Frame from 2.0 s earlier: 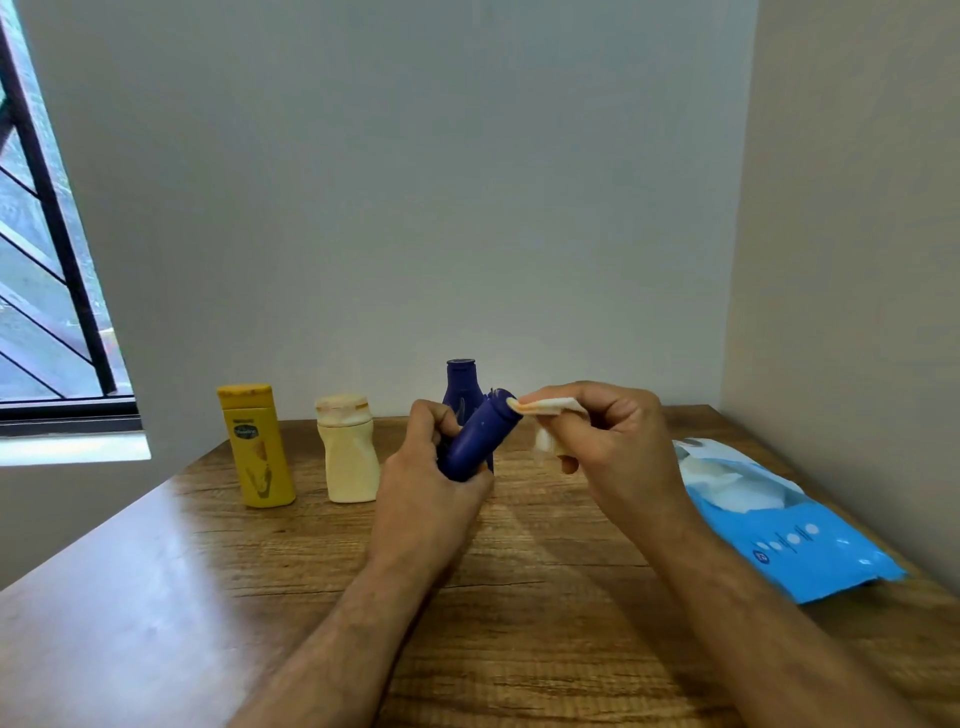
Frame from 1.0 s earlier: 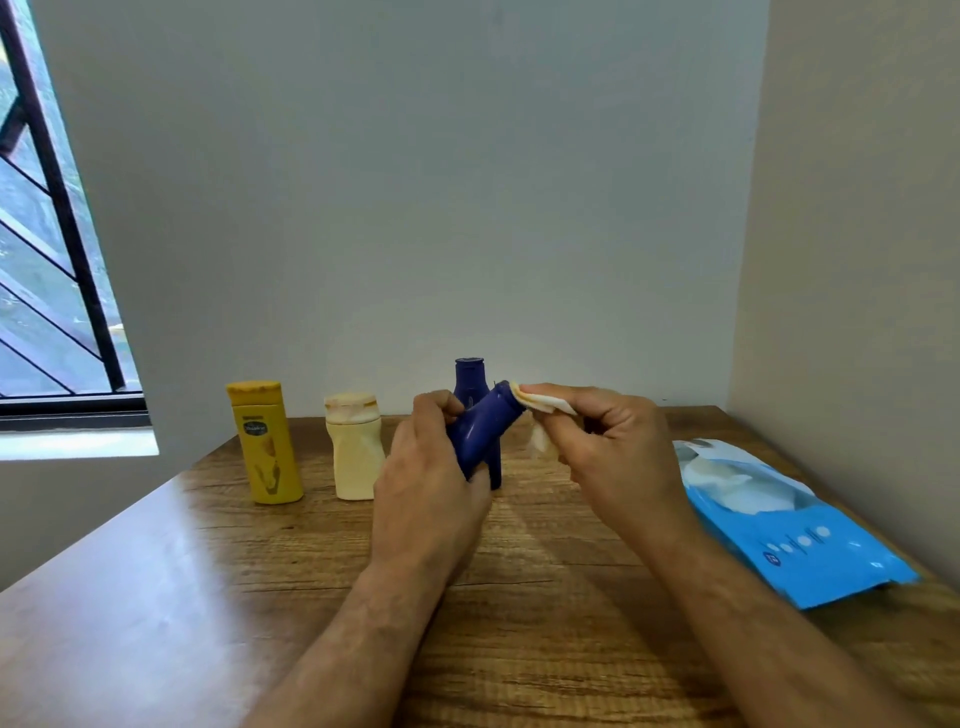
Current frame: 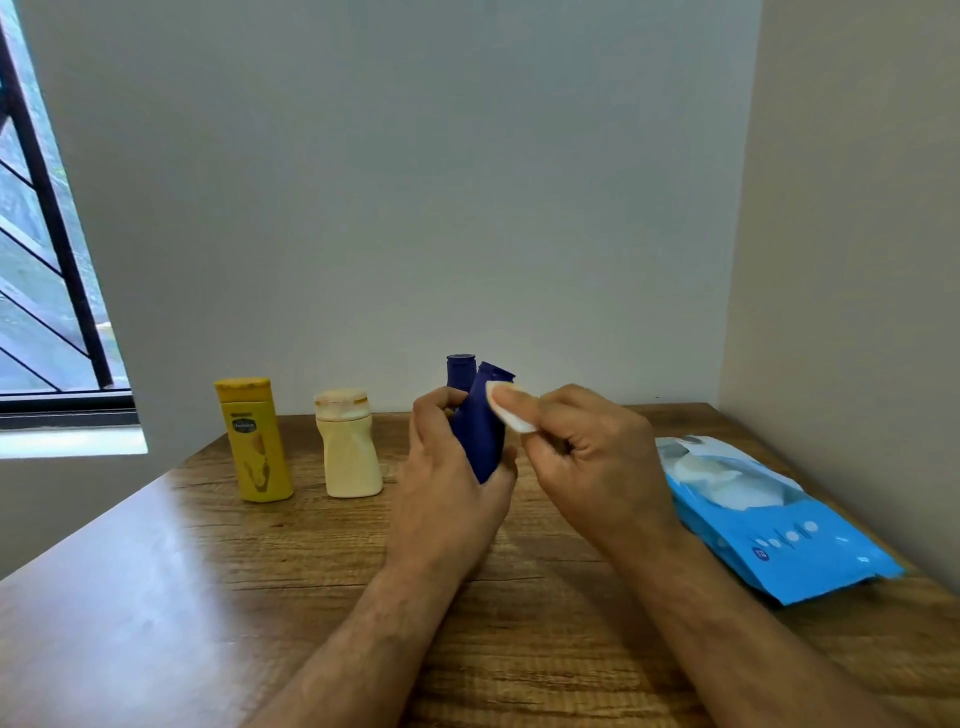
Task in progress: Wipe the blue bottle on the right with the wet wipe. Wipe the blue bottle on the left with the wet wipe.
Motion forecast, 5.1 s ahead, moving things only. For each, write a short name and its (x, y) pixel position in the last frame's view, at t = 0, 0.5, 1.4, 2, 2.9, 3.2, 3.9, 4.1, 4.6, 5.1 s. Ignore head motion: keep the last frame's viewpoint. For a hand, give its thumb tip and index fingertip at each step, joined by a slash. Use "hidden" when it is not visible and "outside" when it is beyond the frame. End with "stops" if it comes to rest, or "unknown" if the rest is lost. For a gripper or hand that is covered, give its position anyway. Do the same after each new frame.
dark blue bottle: (480, 429) (486, 425) (480, 467) (501, 463) (568, 454) (582, 440) (586, 414) (576, 402) stops
dark blue bottle: (461, 374) (461, 374) (461, 374) (461, 374) (461, 374) (461, 374) (461, 374) (461, 374) (461, 374) (474, 421)
folded white wet wipe: (510, 410) (527, 404) (508, 438) (511, 452) (586, 413) (601, 409) (571, 423) (555, 434) (555, 434) (542, 423)
left hand: (519, 450)/(465, 392) (526, 445)/(481, 398) (479, 425)/(496, 421) (489, 440)/(495, 414) (533, 484)/(522, 435) (556, 466)/(540, 415) (558, 460)/(553, 420) (551, 470)/(550, 456) (512, 437)/(474, 437) (519, 435)/(435, 399)
right hand: (521, 419)/(501, 376) (536, 404)/(520, 366) (507, 436)/(485, 423) (503, 450)/(484, 446) (581, 405)/(565, 401) (600, 406)/(587, 391) (567, 421)/(560, 413) (549, 433)/(537, 423) (551, 431)/(536, 417) (540, 420)/(528, 407)

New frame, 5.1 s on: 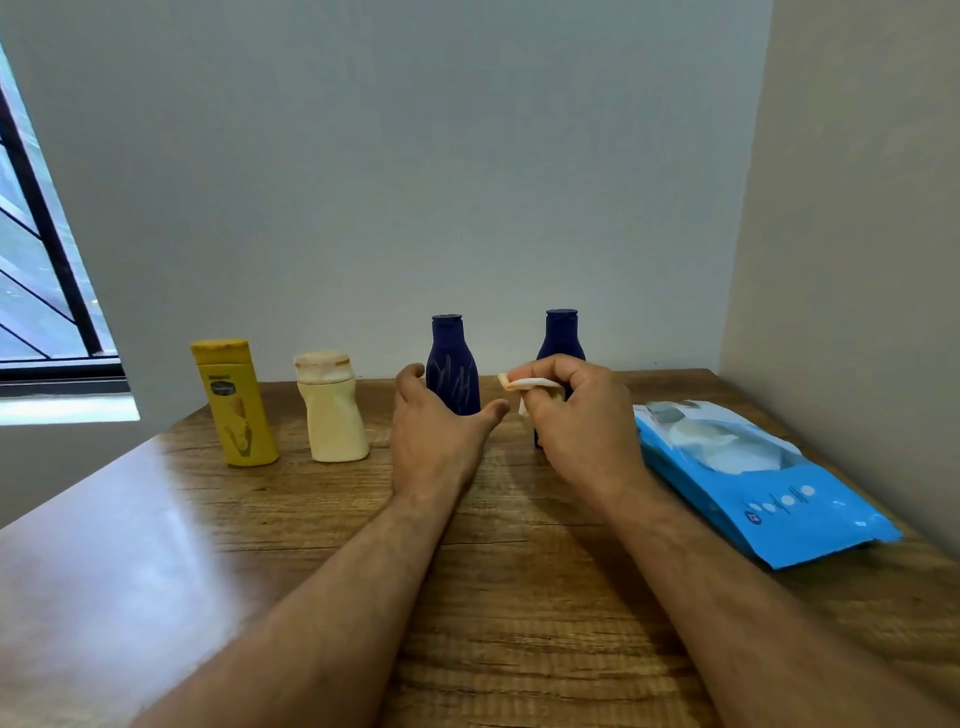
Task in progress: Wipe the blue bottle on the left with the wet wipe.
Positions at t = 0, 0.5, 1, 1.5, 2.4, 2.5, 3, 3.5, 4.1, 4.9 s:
dark blue bottle: (451, 378) (450, 402) (470, 418) (471, 407) (454, 405) (439, 402) (452, 407) (465, 412) (463, 413) (476, 427)
folded white wet wipe: (530, 384) (537, 385) (524, 385) (489, 431) (478, 440) (467, 465) (473, 456) (493, 411) (471, 452) (486, 410)
left hand: (508, 399)/(421, 362) (491, 404)/(458, 381) (516, 440)/(498, 379) (445, 371)/(488, 373) (433, 373)/(481, 385) (416, 370)/(468, 384) (433, 371)/(481, 386) (447, 372)/(491, 384) (436, 375)/(488, 393) (474, 374)/(511, 394)
right hand: (528, 381)/(514, 368) (533, 384)/(516, 370) (523, 381)/(505, 356) (476, 427)/(466, 425) (460, 437)/(455, 441) (451, 468)/(443, 466) (454, 455)/(454, 456) (474, 407)/(471, 409) (449, 449)/(449, 452) (471, 415)/(470, 413)

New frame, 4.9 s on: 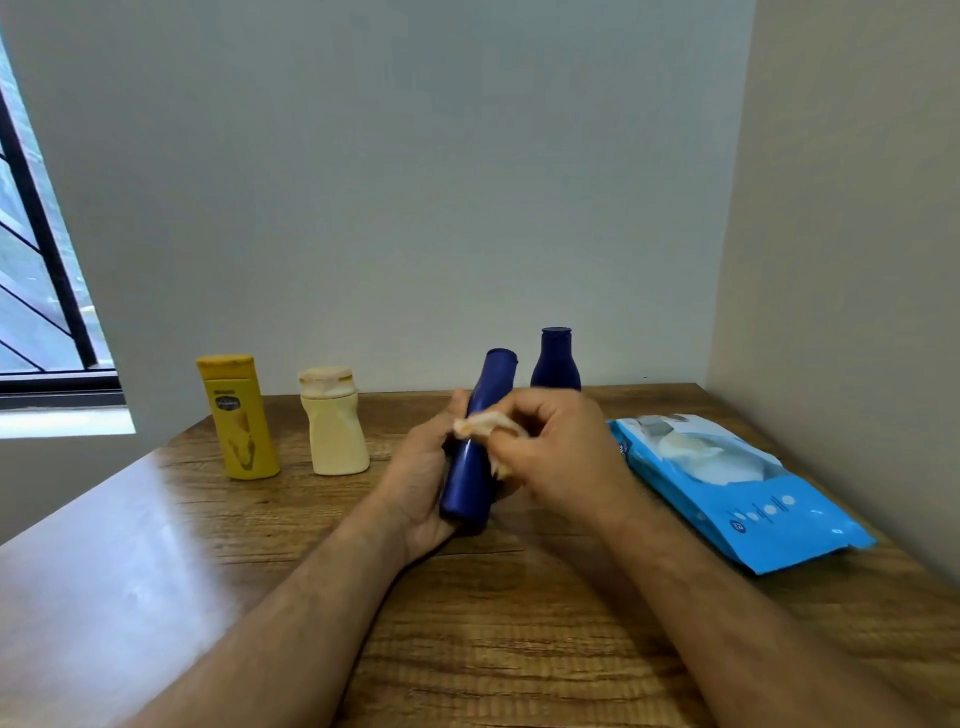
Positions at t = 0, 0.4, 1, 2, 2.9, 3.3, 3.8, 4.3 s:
dark blue bottle: (478, 441) (453, 433) (456, 418) (467, 427) (489, 435) (450, 419) (452, 411) (478, 409)
folded white wet wipe: (487, 425) (481, 465) (482, 445) (468, 485) (521, 384) (485, 456) (492, 411) (523, 383)
left hand: (475, 390)/(510, 409) (472, 389)/(490, 403) (439, 380)/(493, 393) (453, 390)/(495, 395) (476, 408)/(500, 406) (444, 388)/(427, 382) (418, 407)/(447, 368) (467, 421)/(480, 359)
right hand: (473, 429)/(472, 428) (459, 469)/(465, 472) (464, 450)/(459, 446) (452, 489)/(446, 486) (505, 386)/(501, 384) (468, 459)/(463, 458) (482, 412)/(466, 401) (512, 384)/(499, 369)

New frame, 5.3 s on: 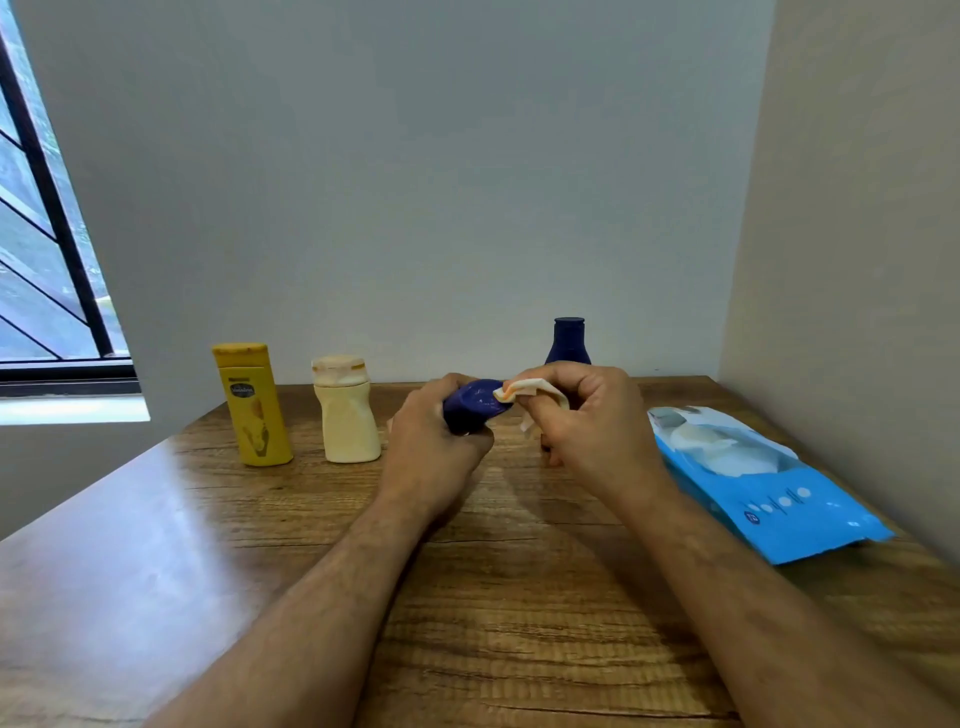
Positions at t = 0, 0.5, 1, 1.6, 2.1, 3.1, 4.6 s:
folded white wet wipe: (531, 390) (522, 399) (505, 409) (501, 406) (510, 388) (547, 373) (528, 372)
left hand: (492, 433)/(490, 395) (492, 430)/(489, 388) (505, 419)/(502, 389) (506, 426)/(506, 397) (493, 427)/(493, 385) (487, 424)/(479, 365) (506, 433)/(486, 405)
right hand: (516, 390)/(505, 383) (508, 405)/(496, 385) (492, 407)/(479, 389) (491, 405)/(477, 386) (497, 383)/(487, 377) (536, 358)/(531, 372) (522, 373)/(503, 355)

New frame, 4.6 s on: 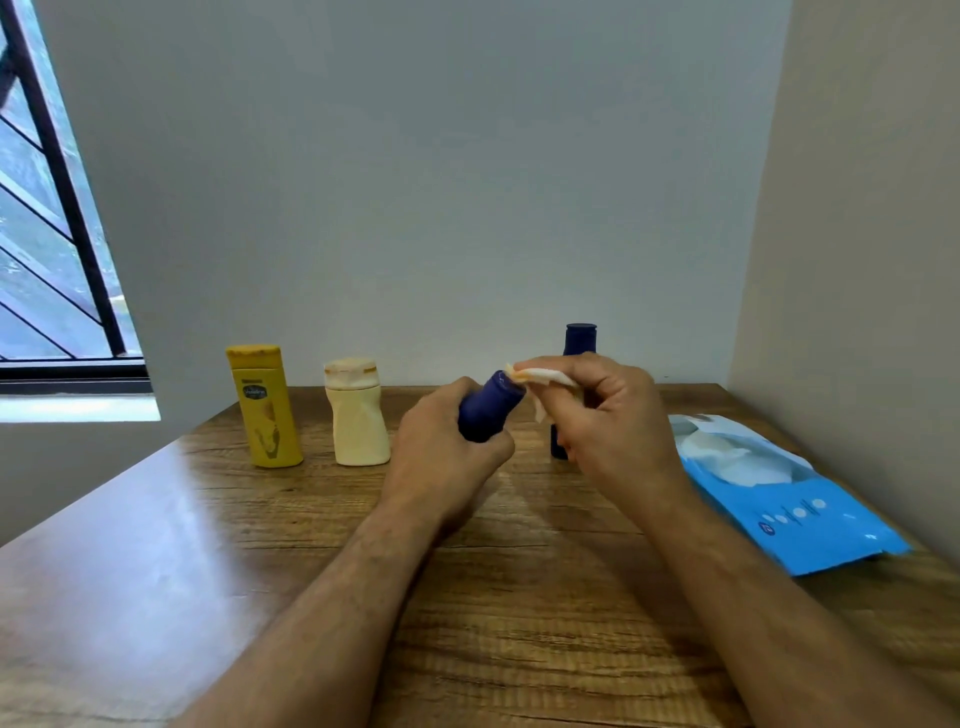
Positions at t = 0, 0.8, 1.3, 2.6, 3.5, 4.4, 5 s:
dark blue bottle: (487, 410) (490, 414) (491, 411) (508, 435) (475, 432) (469, 423) (469, 422)
folded white wet wipe: (542, 378) (542, 396) (553, 380) (537, 386) (522, 407) (512, 465) (510, 441)
left hand: (518, 439)/(497, 410) (519, 446)/(514, 405) (527, 432)/(513, 398) (486, 404)/(518, 363) (501, 394)/(505, 393) (452, 385)/(485, 402) (443, 381)/(486, 405)
right hand: (535, 379)/(517, 361) (534, 396)/(519, 385) (538, 381)/(524, 366) (534, 383)/(517, 368) (508, 401)/(500, 396) (490, 473)/(486, 468) (496, 442)/(482, 434)

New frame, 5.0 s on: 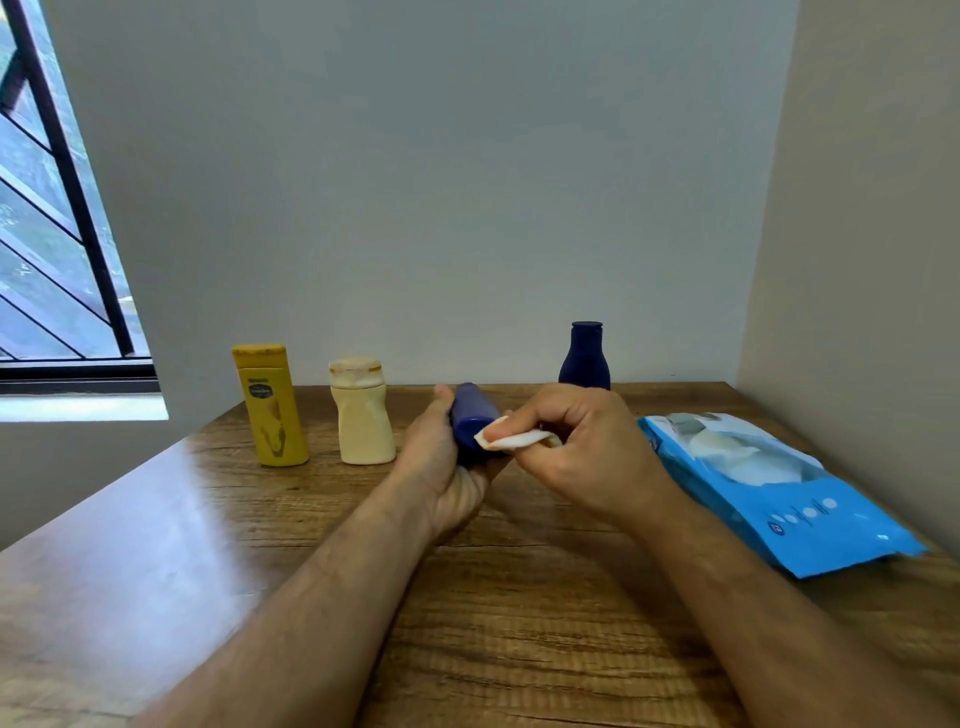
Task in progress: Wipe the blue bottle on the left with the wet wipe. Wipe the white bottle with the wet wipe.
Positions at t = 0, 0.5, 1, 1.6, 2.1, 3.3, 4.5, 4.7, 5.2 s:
dark blue bottle: (474, 420) (495, 418) (507, 397) (516, 405) (509, 396) (476, 398) (491, 387) stops
folded white wet wipe: (516, 440) (565, 381) (560, 388) (546, 403) (563, 384) (544, 409) stops
left hand: (448, 380)/(492, 403) (527, 408)/(501, 368) (536, 425)/(514, 364) (526, 441)/(522, 362) (518, 433)/(508, 349) (505, 428)/(450, 367) (522, 444)/(457, 397) (508, 455)/(451, 409) (404, 399)/(324, 391)
right hand: (501, 440)/(488, 432) (550, 375)/(542, 365) (544, 384)/(534, 372) (531, 402)/(528, 383) (550, 381)/(536, 368) (534, 407)/(519, 396) stops

